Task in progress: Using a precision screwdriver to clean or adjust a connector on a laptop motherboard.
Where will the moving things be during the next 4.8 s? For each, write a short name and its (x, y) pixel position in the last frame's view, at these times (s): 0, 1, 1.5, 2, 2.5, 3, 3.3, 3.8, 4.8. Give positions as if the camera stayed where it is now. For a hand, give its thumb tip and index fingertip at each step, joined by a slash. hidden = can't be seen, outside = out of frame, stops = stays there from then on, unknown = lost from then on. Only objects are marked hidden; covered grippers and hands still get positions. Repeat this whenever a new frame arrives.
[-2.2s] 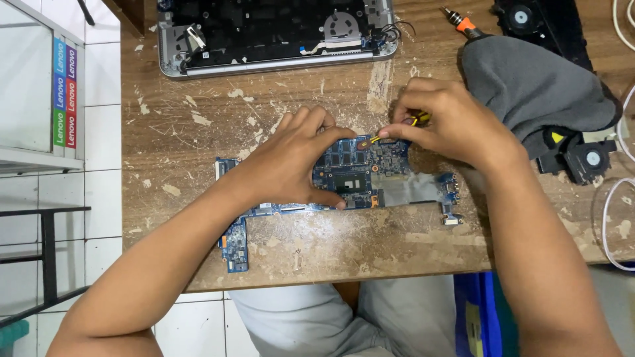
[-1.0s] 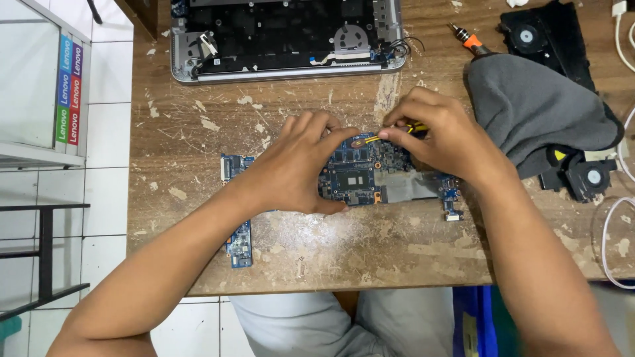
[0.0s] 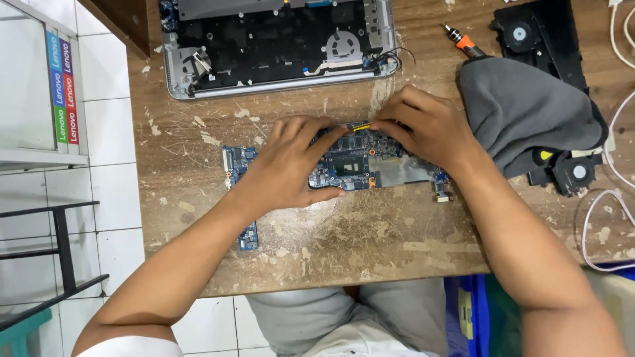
yellow and black precision tool: (378, 125) (386, 126) (385, 130) (382, 126) (380, 135) (382, 141) (374, 148) (360, 138) (338, 150)
blue laptop motherboard: (334, 167) (337, 166) (338, 166) (335, 165) (330, 169) (337, 178) (337, 183) (339, 155) (338, 152)
left hand: (344, 196)/(342, 132) (342, 194)/(344, 131) (345, 196)/(342, 133) (283, 233)/(262, 190) (268, 226)/(263, 195) (283, 217)/(262, 171) (309, 220)/(325, 145) (321, 189)/(348, 115) (318, 185)/(344, 122)
right hand: (371, 118)/(377, 119) (383, 128)/(392, 121) (379, 128)/(395, 127) (382, 124)/(394, 126) (382, 133)/(393, 135) (383, 141)/(393, 140) (371, 147)/(382, 143) (350, 143)/(368, 134) (331, 150)/(355, 145)

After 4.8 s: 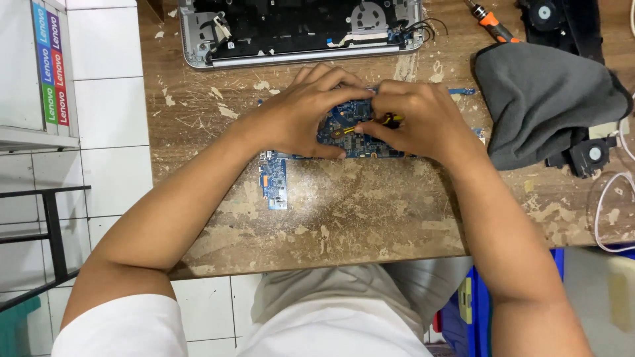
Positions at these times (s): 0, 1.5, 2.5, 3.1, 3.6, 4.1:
yellow and black precision tool: (366, 126) (375, 131) (381, 127) (383, 128) (381, 119) (359, 122)
right hand: (359, 127)/(384, 122) (366, 135)/(394, 127) (371, 130)/(400, 126) (372, 132)/(402, 128) (369, 122)/(402, 119) (351, 125)/(375, 123)

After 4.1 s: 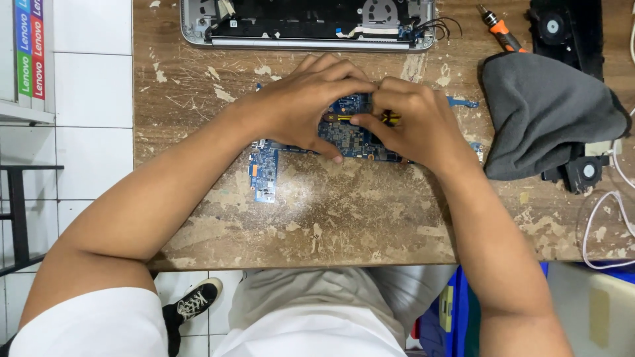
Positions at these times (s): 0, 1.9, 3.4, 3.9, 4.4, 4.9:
yellow and black precision tool: (363, 118) (373, 121) (373, 115) (374, 115) (367, 118) (378, 119)
left hand: (339, 166)/(376, 89) (369, 12)/(365, 2) (299, 95)/outside (340, 165)/(355, 78) (342, 158)/(352, 90) (341, 160)/(350, 95)
right hand: (354, 120)/(380, 120) (364, 123)/(386, 124) (363, 120)/(386, 117) (370, 116)/(385, 118) stops

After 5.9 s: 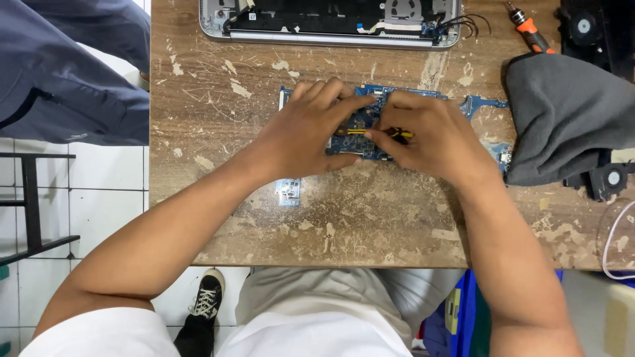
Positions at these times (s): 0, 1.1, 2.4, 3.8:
yellow and black precision tool: (375, 132) (375, 140) (359, 130) (372, 133)
left hand: (357, 163)/(371, 101) (359, 166)/(372, 102) (357, 176)/(370, 94) (349, 173)/(376, 96)
right hand: (372, 133)/(384, 135) (373, 140)/(389, 144) (358, 129)/(367, 129) (371, 134)/(383, 134)

